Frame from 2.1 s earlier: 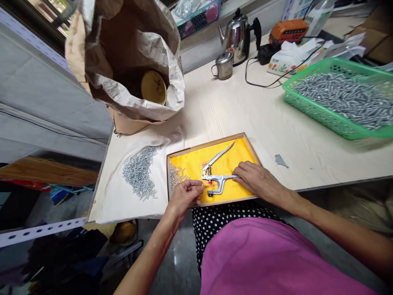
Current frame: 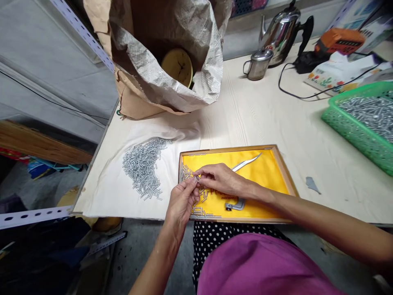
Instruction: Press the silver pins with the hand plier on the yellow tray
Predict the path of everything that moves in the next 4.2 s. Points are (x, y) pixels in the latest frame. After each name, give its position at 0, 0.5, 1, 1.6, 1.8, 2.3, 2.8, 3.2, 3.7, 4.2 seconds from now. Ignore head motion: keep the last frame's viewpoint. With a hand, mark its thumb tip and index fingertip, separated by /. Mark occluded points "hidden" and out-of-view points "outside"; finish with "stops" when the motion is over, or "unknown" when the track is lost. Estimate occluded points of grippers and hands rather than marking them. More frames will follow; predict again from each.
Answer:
small bunch of silver pins: (196, 178) (199, 178) (202, 177) (206, 176) (206, 176) (207, 176) (211, 184) (227, 196) (237, 196) hidden
left hand: (202, 179)/(199, 182) (203, 178)/(201, 179) (208, 177)/(205, 179) (210, 177)/(208, 179) (211, 177)/(211, 178) (212, 177)/(210, 179) (219, 184)/(211, 186) (233, 196)/(225, 200) (246, 199)/(233, 203) (228, 187)/(225, 189)
right hand: (199, 180)/(194, 180) (202, 179)/(194, 176) (203, 182)/(195, 173) (205, 183)/(197, 173) (205, 183)/(196, 172) (205, 183)/(198, 175) (231, 162)/(227, 166) (261, 194)/(256, 193) (262, 188)/(259, 190) (220, 210)/(216, 199)

